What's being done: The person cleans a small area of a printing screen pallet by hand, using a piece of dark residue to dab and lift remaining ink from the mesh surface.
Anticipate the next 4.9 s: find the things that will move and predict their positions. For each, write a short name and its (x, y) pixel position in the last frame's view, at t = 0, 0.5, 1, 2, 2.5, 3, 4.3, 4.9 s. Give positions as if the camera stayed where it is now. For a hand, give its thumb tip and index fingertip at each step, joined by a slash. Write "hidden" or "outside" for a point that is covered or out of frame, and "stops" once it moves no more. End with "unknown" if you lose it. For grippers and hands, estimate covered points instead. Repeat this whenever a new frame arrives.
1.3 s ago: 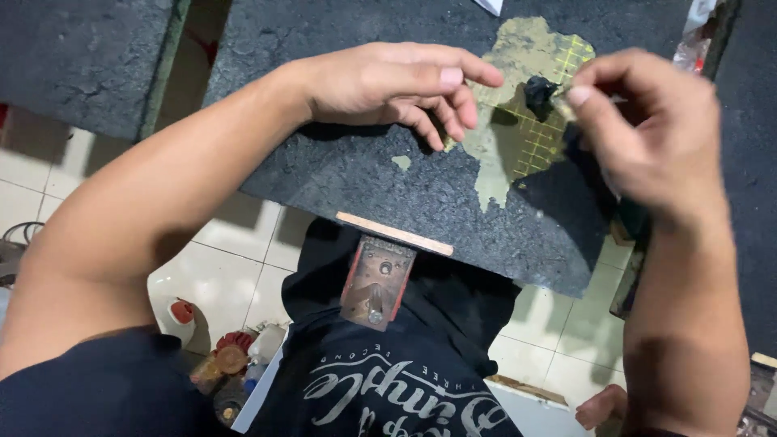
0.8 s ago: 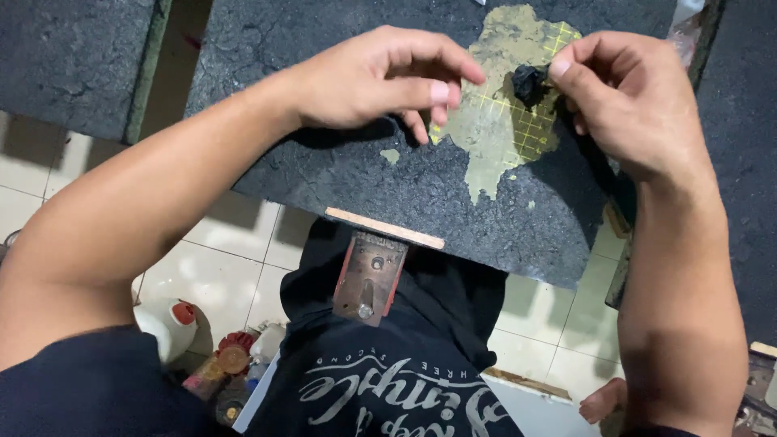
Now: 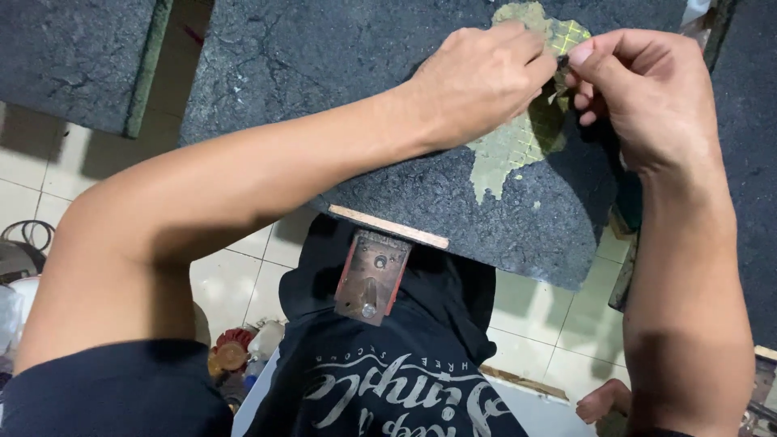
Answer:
dark lump of ink residue: (560, 66) (526, 76) (521, 64) (535, 64) (514, 42) (586, 40) (529, 75) (529, 74)
left hand: (533, 72)/(528, 73) (508, 83)/(536, 59) (523, 81)/(546, 59) (529, 66)/(539, 33) (491, 19)/(472, 20) (485, 56)/(452, 39) (474, 35)/(444, 30) (459, 46)/(465, 46)
right hand: (569, 49)/(571, 69) (552, 71)/(559, 75) (535, 60)/(540, 71) (514, 83)/(519, 32) (525, 54)/outside (556, 52)/(597, 30) (515, 84)/(518, 52) (523, 85)/(530, 54)

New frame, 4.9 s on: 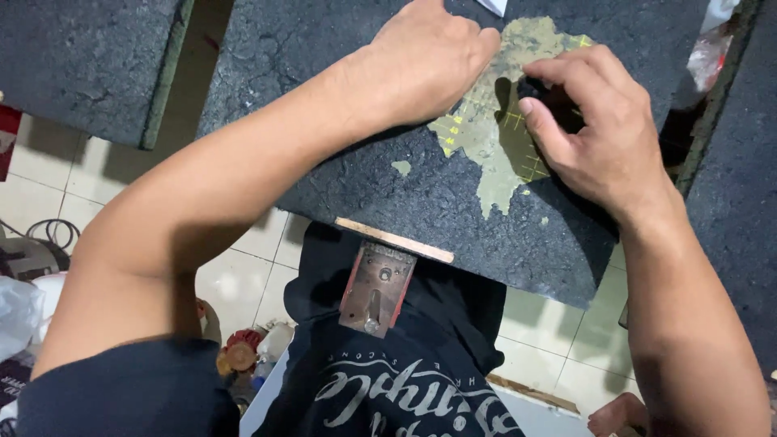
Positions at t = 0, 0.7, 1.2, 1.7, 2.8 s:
dark lump of ink residue: (532, 89) (533, 93) (527, 93) (537, 62) (515, 99)
right hand: (526, 99)/(532, 68) (517, 107)/(522, 70) (510, 106)/(516, 69) (545, 72)/(537, 44) (521, 96)/(511, 81)

